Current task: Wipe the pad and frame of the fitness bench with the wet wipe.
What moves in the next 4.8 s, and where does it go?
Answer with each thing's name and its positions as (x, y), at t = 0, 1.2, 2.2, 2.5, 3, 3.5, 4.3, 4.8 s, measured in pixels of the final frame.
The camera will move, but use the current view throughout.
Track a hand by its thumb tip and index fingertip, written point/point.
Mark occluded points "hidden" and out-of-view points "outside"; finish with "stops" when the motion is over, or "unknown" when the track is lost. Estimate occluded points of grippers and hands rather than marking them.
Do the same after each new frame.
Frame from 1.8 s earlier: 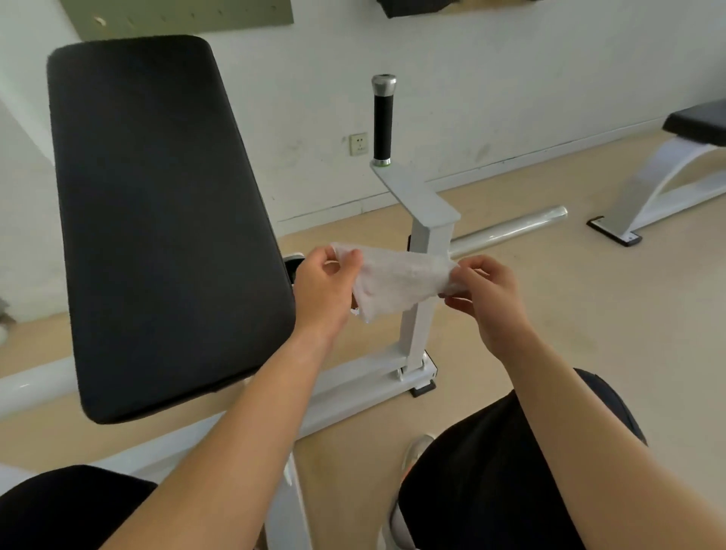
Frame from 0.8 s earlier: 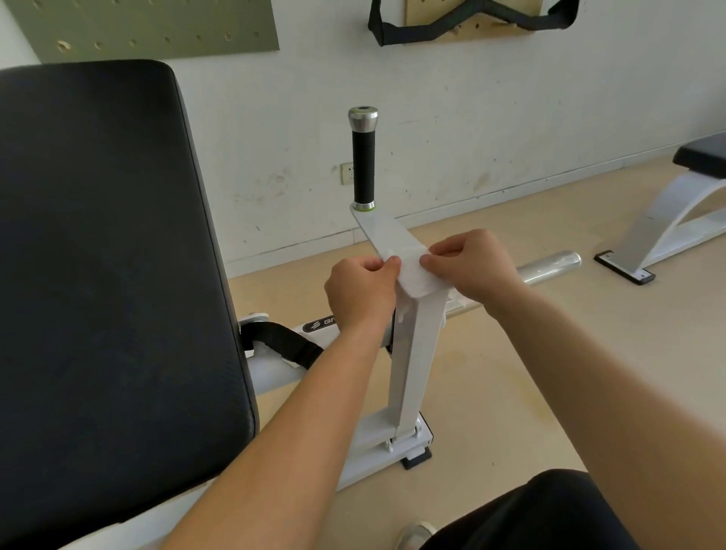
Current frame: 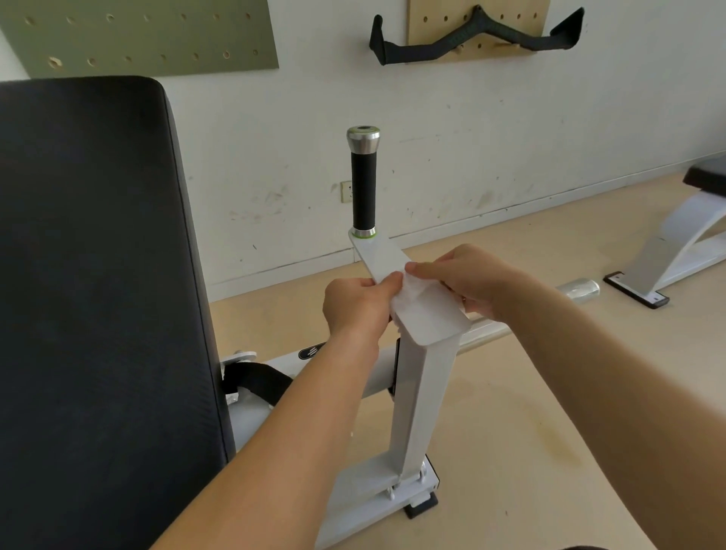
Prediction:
white wet wipe: (417, 290) (378, 251) (424, 308) (432, 327) (380, 300) (341, 196) (352, 217) (354, 215)
left hand: (399, 278)/(395, 291) (373, 236)/(366, 250) (403, 300)/(412, 313) (403, 311)/(401, 311) (362, 294)/(381, 318) (335, 182)/(335, 183) (352, 212)/(353, 217) (351, 213)/(353, 217)
right hand: (402, 273)/(417, 287) (374, 237)/(385, 259) (441, 302)/(423, 288) (460, 318)/(451, 303) (385, 278)/(380, 270) (381, 222)/(370, 209) (389, 237)/(380, 241) (386, 241)/(379, 246)

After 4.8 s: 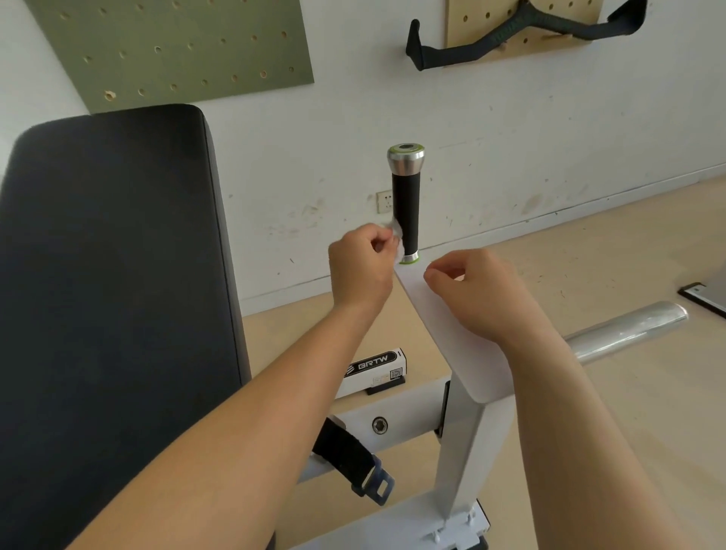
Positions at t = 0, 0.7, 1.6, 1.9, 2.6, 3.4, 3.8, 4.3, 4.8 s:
white wet wipe: (395, 239) (408, 230) (419, 178) (416, 178) (414, 181) (408, 206) (402, 224) (360, 331) outside
left hand: (391, 237)/(393, 241) (414, 234)/(410, 241) (358, 224)/(375, 211) (360, 226)/(378, 214) (341, 233)/(359, 222) (355, 246)/(376, 235) (344, 253)/(364, 247) (374, 329)/(377, 308) (315, 527)/(311, 526)
right hand: (432, 271)/(423, 275) (436, 271)/(426, 277) (426, 176)/(416, 198) (424, 173)/(420, 209) (431, 169)/(427, 201) (412, 204)/(418, 220) (408, 230)/(421, 242) (383, 331)/(368, 314) outside/(374, 539)

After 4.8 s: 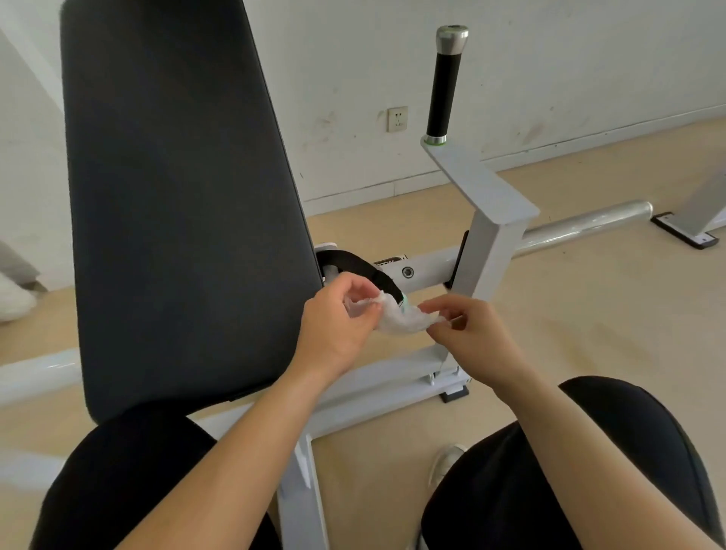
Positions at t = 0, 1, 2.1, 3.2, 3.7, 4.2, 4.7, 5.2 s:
white wet wipe: (399, 316) (431, 320) (427, 288) (395, 263) (386, 269) (389, 278) (394, 287) (421, 275)
black strap with metal buckle: (365, 271) (364, 276) (393, 220) hidden hidden hidden (328, 260) (328, 260)
left hand: (380, 300)/(379, 296) (400, 322)/(401, 304) (397, 229)/(401, 203) (380, 255)/(378, 257) (376, 256)/(380, 248) (363, 248)/(375, 247) (390, 258)/(378, 279) (428, 254)/(412, 268)
right hand: (433, 326)/(418, 311) (434, 316)/(431, 313) (426, 290)/(431, 294) (416, 263)/(406, 266) (412, 262)/(405, 257) (421, 298)/(409, 285) (407, 286)/(405, 317) (430, 277)/(421, 300)

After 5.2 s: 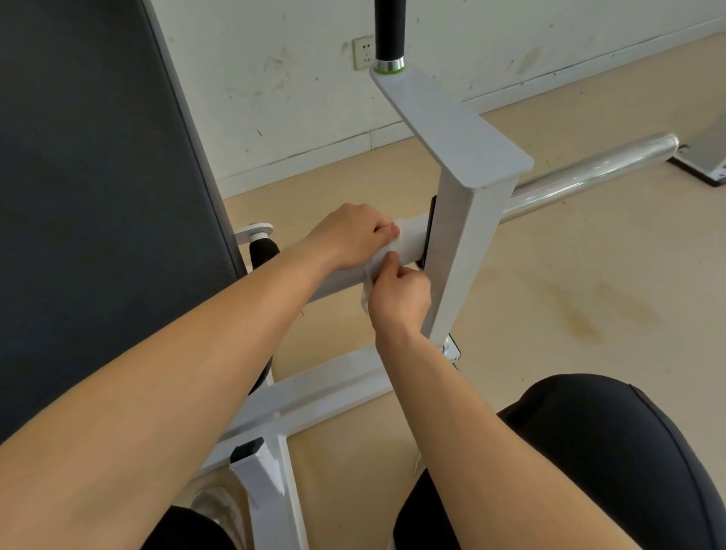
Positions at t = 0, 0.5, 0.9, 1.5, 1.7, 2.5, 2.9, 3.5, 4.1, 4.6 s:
white wet wipe: (383, 255) (381, 245) (407, 236) (372, 247) (384, 248) (347, 262) (297, 294) (297, 284) (272, 275) (278, 278)
left hand: (392, 226)/(370, 247) (374, 229)/(356, 252) (407, 218)/(379, 236) (366, 225)/(337, 247) (388, 233)/(373, 236) (353, 244)/(332, 258) (305, 264)/(285, 275) (268, 265)/(294, 250) (205, 220)/(228, 220) (206, 226)/(231, 227)
right hand: (396, 256)/(383, 288) (391, 252)/(374, 270) (411, 243)/(388, 264) (376, 260)/(359, 274) (407, 251)/(377, 268) (366, 260)/(348, 283) (315, 285)/(312, 323) (312, 249)/(302, 247) (306, 311)/(268, 276) (320, 318)/(280, 271)

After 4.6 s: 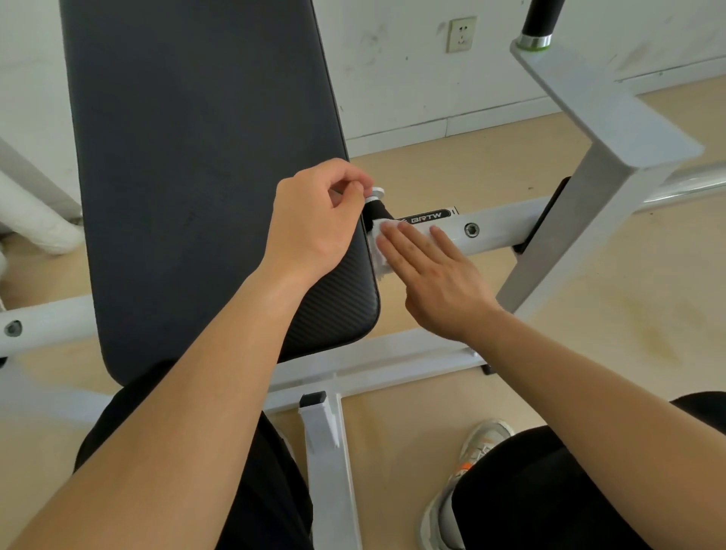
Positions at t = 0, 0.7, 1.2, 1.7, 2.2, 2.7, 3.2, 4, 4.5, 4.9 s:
white wet wipe: (385, 242) (414, 244) (389, 261) (396, 233) (425, 224) (438, 250) (570, 293) (638, 183) (639, 188) (621, 206)
left hand: (354, 179)/(374, 183) (369, 188)/(388, 192) (360, 195)/(379, 201) (367, 198)/(385, 203) (378, 206)/(397, 211) (409, 237)/(426, 237) (553, 273)/(548, 273) (596, 177)/(599, 172) (606, 192)/(598, 187) (595, 204)/(574, 182)
right hand: (417, 285)/(389, 234) (444, 298)/(418, 248) (414, 315)/(383, 268) (403, 299)/(398, 237) (437, 276)/(426, 228) (469, 262)/(445, 248) (582, 275)/(604, 280) (674, 180)/(680, 169) (669, 173)/(697, 184) (655, 192)/(646, 181)

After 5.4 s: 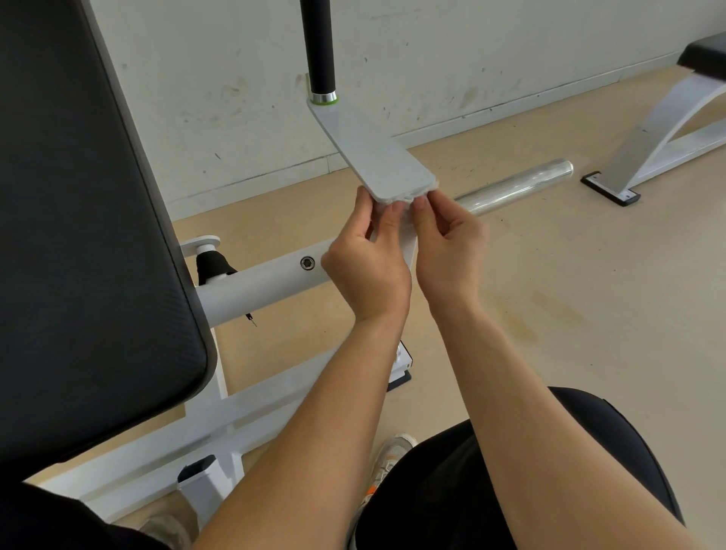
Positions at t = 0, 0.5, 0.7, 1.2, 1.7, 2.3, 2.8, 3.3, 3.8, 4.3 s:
white wet wipe: (406, 204) (404, 207) (402, 213) (402, 206) (397, 267) (394, 286) (393, 287) (394, 303) (396, 303) (391, 328)
left hand: (390, 204)/(379, 190) (382, 210)/(367, 194) (379, 219)/(363, 198) (378, 207)/(377, 195) (376, 260)/(366, 244) (374, 279)/(363, 264) (374, 282)/(361, 266) (381, 296)/(367, 287) (381, 297)/(363, 284) (378, 321)/(371, 314)
right hand: (421, 202)/(404, 211) (424, 201)/(412, 232) (421, 208)/(413, 238) (423, 195)/(419, 232) (412, 258)/(418, 284) (408, 278)/(414, 304) (407, 276)/(411, 299) (400, 292)/(405, 314) (400, 294)/(402, 315) (396, 317)/(404, 336)

